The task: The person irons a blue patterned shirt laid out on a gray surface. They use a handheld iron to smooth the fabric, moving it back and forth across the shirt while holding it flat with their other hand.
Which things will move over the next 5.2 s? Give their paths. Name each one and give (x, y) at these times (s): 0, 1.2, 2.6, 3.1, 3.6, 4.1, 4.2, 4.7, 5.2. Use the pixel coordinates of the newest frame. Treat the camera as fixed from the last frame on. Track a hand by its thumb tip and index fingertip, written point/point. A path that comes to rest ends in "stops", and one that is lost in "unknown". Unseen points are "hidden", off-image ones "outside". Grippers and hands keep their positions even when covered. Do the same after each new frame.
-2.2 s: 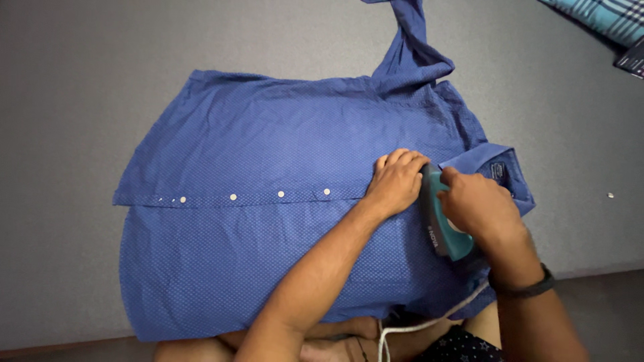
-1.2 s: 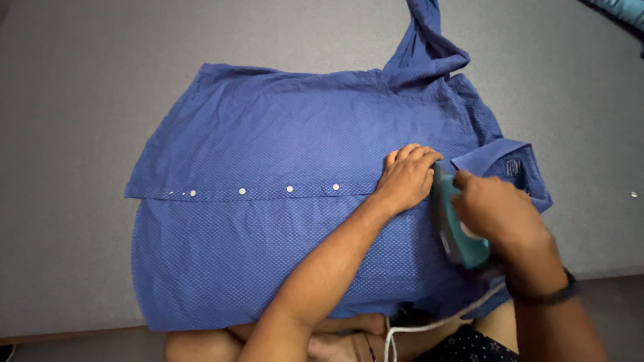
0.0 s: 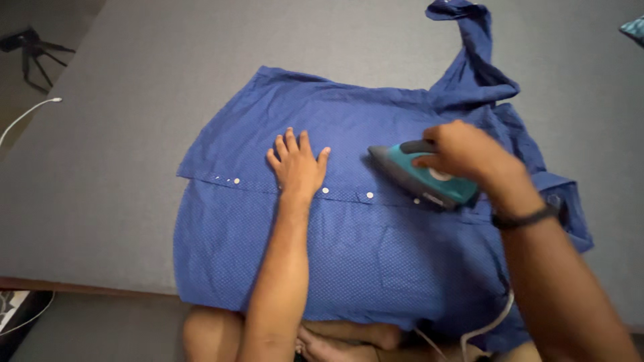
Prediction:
teal and gray clothes iron: (427, 176) (349, 134) (380, 135) (389, 136) (453, 146) (511, 219) (512, 220) (513, 225) (515, 236)
left hand: (328, 151)/(302, 132) (275, 113)/(260, 95) (260, 91)/(260, 84) (499, 230)/(517, 218) (525, 324)/(541, 297) (431, 178)/(424, 147) (426, 181)/(418, 150) (423, 185)/(415, 153) (423, 187)/(414, 155)
right hand: (417, 164)/(424, 149) (333, 128)/(343, 109) (368, 116)/(380, 110) (388, 115)/(393, 112) (456, 117)/(459, 110) (518, 199)/(519, 186) (512, 200)/(522, 190) (513, 205)/(524, 195) (513, 216)/(525, 203)

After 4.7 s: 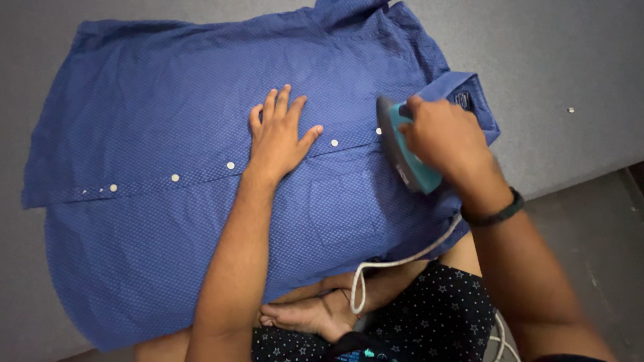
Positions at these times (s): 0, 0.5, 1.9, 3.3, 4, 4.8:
teal and gray clothes iron: (411, 147) (415, 156) (365, 172) (326, 110) (289, 104) (245, 105)
left hand: (319, 130)/(301, 96) (320, 132)/(301, 99) (314, 132)/(298, 103) (270, 100)/(230, 73) (172, 116)/(124, 107) (136, 120)/(73, 118)
right hand: (405, 126)/(414, 113) (408, 138)/(416, 121) (356, 151)/(357, 135) (309, 103)/(327, 81) (277, 110)/(290, 80) (220, 107)/(240, 77)

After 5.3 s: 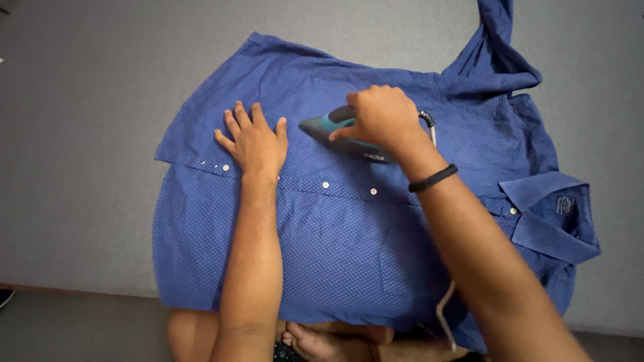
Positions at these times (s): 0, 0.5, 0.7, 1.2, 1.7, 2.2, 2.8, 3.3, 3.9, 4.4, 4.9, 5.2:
teal and gray clothes iron: (349, 136) (346, 126) (352, 112) (342, 107) (327, 95) (302, 83) (299, 124) (385, 139) (439, 148) (484, 146) stops
left hand: (282, 122)/(252, 106) (279, 121)/(255, 102) (276, 121)/(256, 102) (277, 122)/(252, 103) (280, 123)/(250, 102) (279, 127)/(251, 105) (243, 105)/(229, 97) (262, 116)/(232, 99) (266, 118)/(236, 100) (270, 117)/(242, 101) stops
right hand: (335, 140)/(356, 113) (331, 130)/(353, 105) (329, 106)/(346, 90) (322, 100)/(345, 86) (304, 91)/(321, 73) (283, 81)/(301, 57) (286, 133)/(298, 102) (365, 131)/(382, 107) (422, 146)/(428, 119) (469, 137)/(484, 115) (477, 149)/(507, 125) (470, 142)/(505, 127)

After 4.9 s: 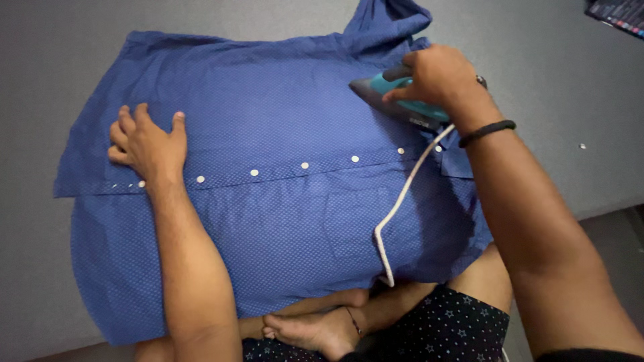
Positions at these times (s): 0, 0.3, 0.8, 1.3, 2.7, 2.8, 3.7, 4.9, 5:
teal and gray clothes iron: (401, 99) (396, 98) (370, 106) (287, 120) (277, 71) (265, 64) (240, 135) (165, 71) (166, 82)
left hand: (178, 117)/(139, 106) (179, 118)/(141, 106) (174, 115)/(136, 105) (171, 116)/(129, 106) (166, 118)/(126, 105) (169, 118)/(128, 103) (161, 114)/(123, 105) (138, 120)/(100, 115) (130, 117)/(99, 115)
right hand: (389, 102)/(409, 73) (381, 96)/(407, 75) (355, 113)/(379, 87) (270, 129)/(292, 99) (254, 67)/(277, 44) (241, 58)/(254, 41) (222, 141)/(244, 112) (137, 66)/(148, 38) (141, 83)/(149, 55)

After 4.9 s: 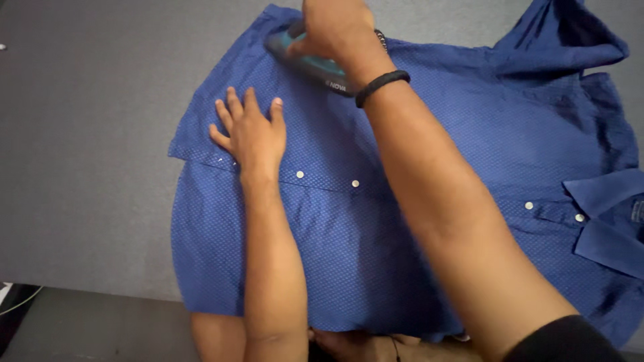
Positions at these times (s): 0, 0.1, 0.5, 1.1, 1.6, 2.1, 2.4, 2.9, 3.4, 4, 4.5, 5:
teal and gray clothes iron: (314, 60) (313, 72) (303, 141) (371, 142) (414, 129) (435, 121) (489, 131) (503, 136) (512, 224) (526, 256) (537, 286) (580, 310)
left hand: (278, 102)/(248, 91) (273, 98)/(247, 90) (257, 88)/(251, 89) (289, 111)/(249, 95) (336, 131)/(311, 102) (337, 133)/(310, 104) (340, 132)/(314, 103) (480, 257)/(465, 228) outside (465, 208)/(474, 170) (478, 210)/(477, 169) (479, 215)/(474, 170)
right hand: (293, 52)/(310, 26) (292, 68)/(306, 43) (282, 143)/(300, 117) (356, 148)/(374, 122) (393, 113)/(409, 97) (417, 116)/(425, 95) (470, 111)/(501, 97) (489, 122)/(519, 103) (516, 196)/(504, 173) (534, 236)/(530, 206) (549, 263)/(540, 228) (597, 291)/(596, 258)

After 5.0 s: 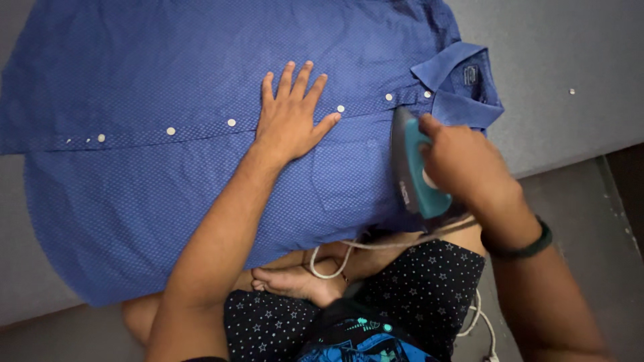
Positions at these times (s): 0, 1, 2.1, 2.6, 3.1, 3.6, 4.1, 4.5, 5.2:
teal and gray clothes iron: (420, 166) (430, 142) (441, 160) (435, 146) (428, 141) (420, 123) (420, 124) (416, 121) (411, 106)
left hand: (336, 117)/(320, 76) (401, 107)/(406, 84) (439, 80)/(432, 79) (437, 65)/(427, 88) (429, 50)/(432, 49) (381, 92)/(382, 58) stops
right hand: (425, 145)/(422, 121) (436, 118)/(438, 101) (442, 142)/(447, 119) (436, 131)/(440, 100) (432, 119)/(427, 94) (421, 103)/(419, 81) (418, 102)/(416, 79) (415, 100)/(418, 86) (414, 80)/(411, 65)

